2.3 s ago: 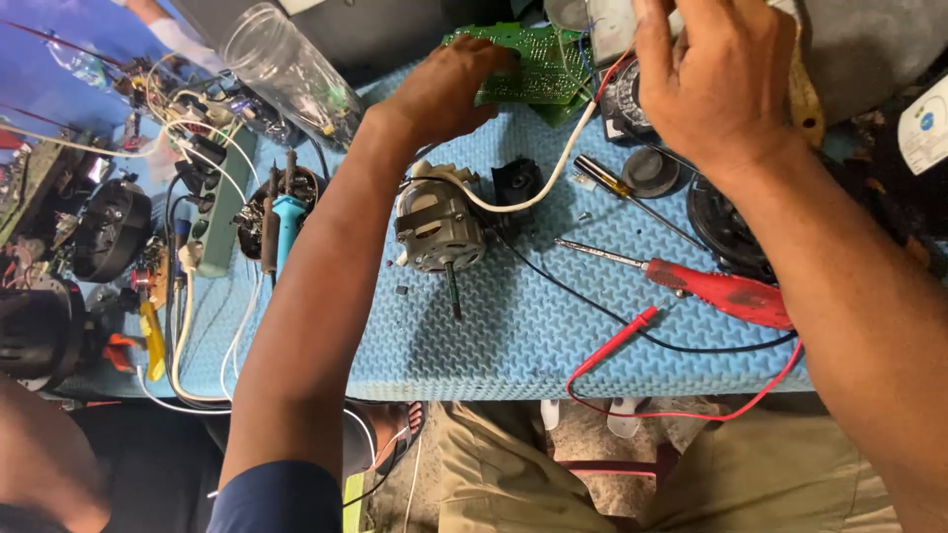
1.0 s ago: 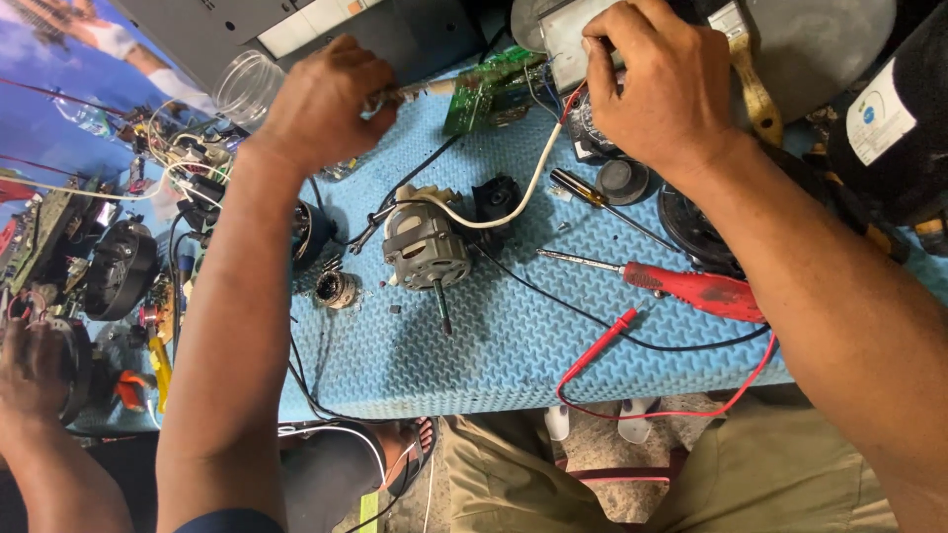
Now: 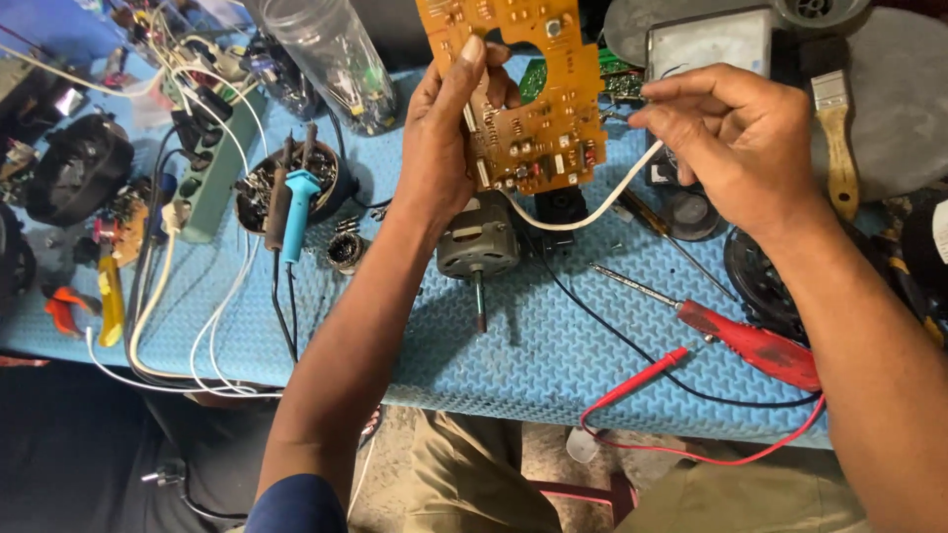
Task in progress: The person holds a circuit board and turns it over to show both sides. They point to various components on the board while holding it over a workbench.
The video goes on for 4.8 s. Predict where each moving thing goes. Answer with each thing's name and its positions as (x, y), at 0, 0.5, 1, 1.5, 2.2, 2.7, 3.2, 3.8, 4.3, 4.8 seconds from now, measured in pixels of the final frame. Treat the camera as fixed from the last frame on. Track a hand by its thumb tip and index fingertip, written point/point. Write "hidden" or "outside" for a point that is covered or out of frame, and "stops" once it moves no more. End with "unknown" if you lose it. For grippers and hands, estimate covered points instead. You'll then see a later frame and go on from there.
orange and green circuit board with round cutout: (521, 92) (544, 108) (550, 119) (562, 117) (567, 117) stops
left hand: (467, 63)/(499, 66) (443, 61)/(528, 70) (452, 83)/(507, 84) (457, 91)/(486, 57) (460, 98)/(480, 81) (462, 103)/(483, 80) stops
right hand: (651, 113)/(649, 100) (614, 165)/(623, 136) (627, 154)/(639, 132) (641, 141)/(651, 117) (646, 135)/(658, 117) (664, 130)/(670, 110) stops

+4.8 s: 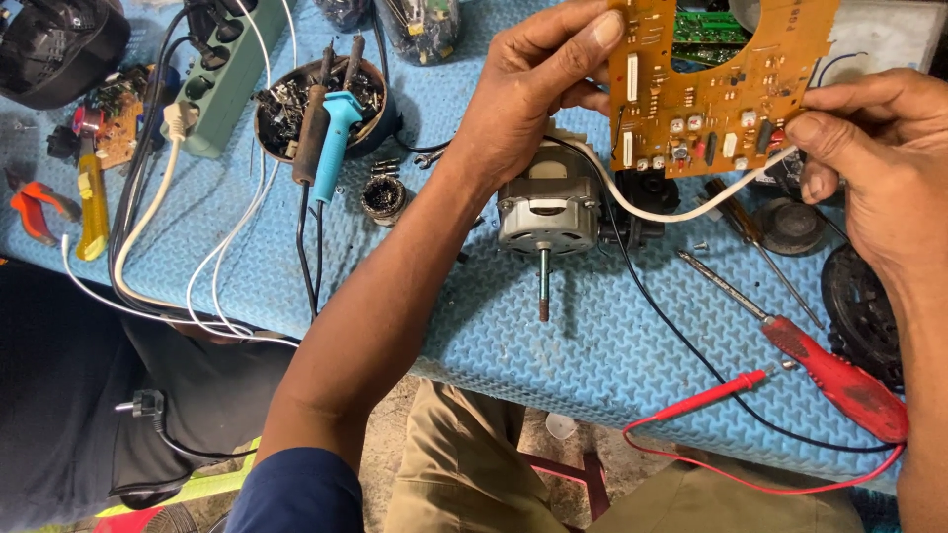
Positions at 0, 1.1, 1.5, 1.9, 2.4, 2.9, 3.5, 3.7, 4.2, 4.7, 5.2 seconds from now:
orange and green circuit board with round cutout: (707, 84) (706, 83) (706, 83) (705, 84) (707, 83) (706, 83) (706, 83) (707, 83) (715, 79) (705, 83) (608, 83)
left hand: (600, 43)/(626, 13) (602, 42)/(628, 12) (603, 40)/(629, 13) (604, 43)/(627, 16) (605, 43)/(628, 13) (604, 44)/(627, 15) (603, 44)/(627, 14) (603, 46)/(627, 16) (601, 33)/(625, 2) (598, 32)/outside (584, 40)/(589, 32)
right hand: (799, 115)/(812, 95) (797, 115)/(814, 95) (799, 115)/(813, 96) (796, 116)/(812, 98) (798, 114)/(815, 96) (799, 115)/(815, 97) (803, 114)/(817, 95) (801, 114)/(812, 93) (802, 136)/(814, 109) (758, 169)/(772, 129) (707, 183)/(730, 147)

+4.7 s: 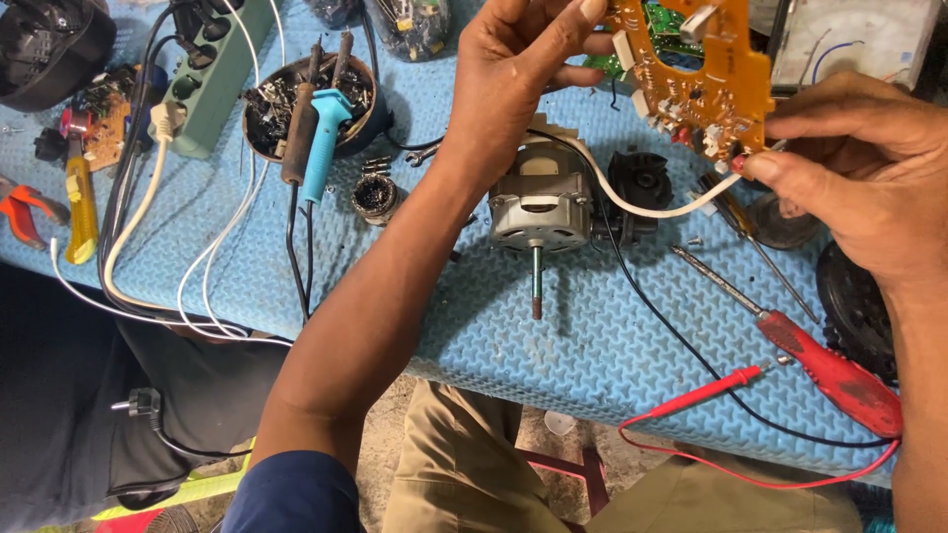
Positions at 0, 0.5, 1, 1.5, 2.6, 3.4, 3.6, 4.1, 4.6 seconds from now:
orange and green circuit board with round cutout: (696, 77) (598, 78) (610, 94) (617, 98) (639, 104) (652, 139) (651, 130) (632, 89) (660, 98)
left hand: (586, 25)/outside (573, 34)/(578, 26) (573, 52)/(542, 69) (597, 51)/(607, 21) (604, 57)/(610, 27) (612, 52)/(630, 17) (606, 45)/(625, 15) (568, 14)/(588, 9) (601, 24)/(608, 29)
right hand: (752, 163)/(766, 123) (700, 178)/(723, 142) (730, 135)/(744, 116) (739, 145)/(747, 112) (769, 107)/(773, 96) (812, 87)/(798, 87) (823, 82)/(805, 83) (811, 89)/(829, 60) (742, 143)/(755, 90)

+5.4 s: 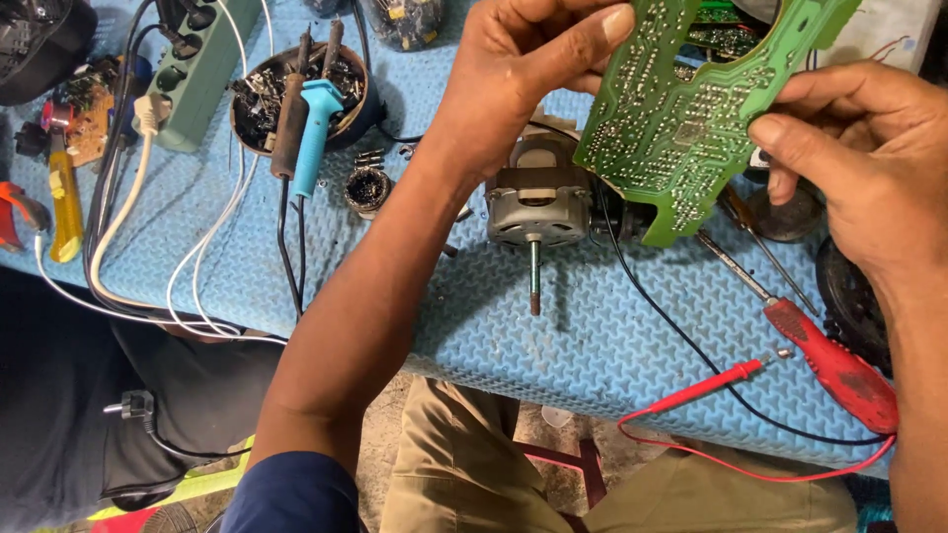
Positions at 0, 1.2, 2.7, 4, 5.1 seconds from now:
orange and green circuit board with round cutout: (693, 89) (686, 105) stops
left hand: (616, 30)/(635, 8) (609, 35)/(604, 47) (607, 40)/(604, 54) (606, 47)/(609, 54) (613, 41)/(607, 58)

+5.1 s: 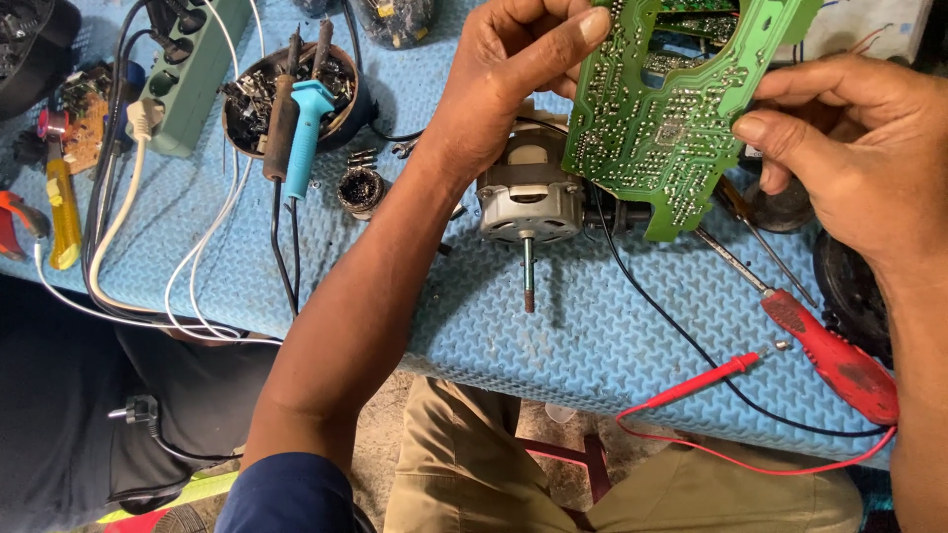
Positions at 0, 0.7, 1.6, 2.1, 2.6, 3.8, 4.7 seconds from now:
left hand: (598, 31)/(594, 49) (593, 35)/(597, 40) (593, 30)/(598, 41) (592, 32)/(598, 37) (589, 38)/(599, 32) (590, 37)/(608, 15) (591, 33)/(609, 3)

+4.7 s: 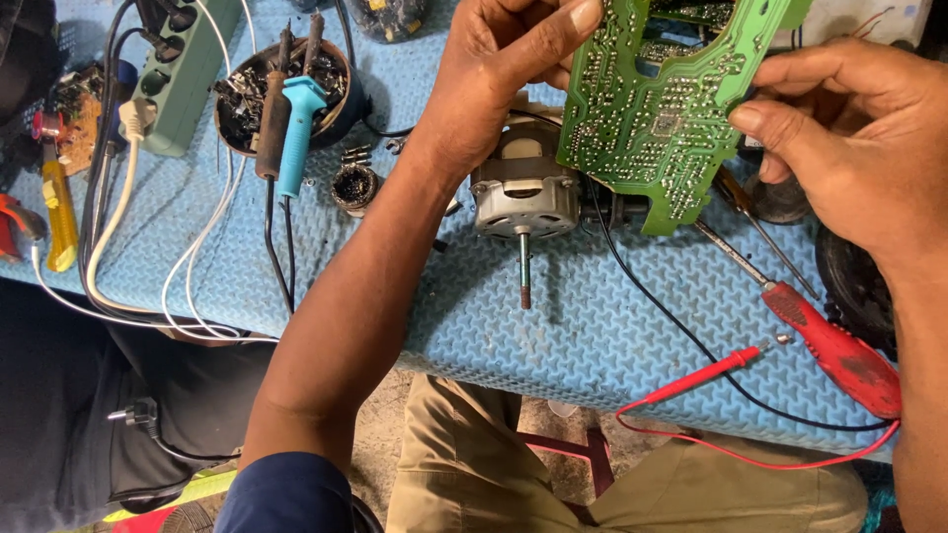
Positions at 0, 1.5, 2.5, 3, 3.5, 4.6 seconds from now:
left hand: (585, 22)/outside (580, 31)/outside (585, 25)/outside (583, 30)/outside (583, 29)/outside (585, 27)/(593, 7)

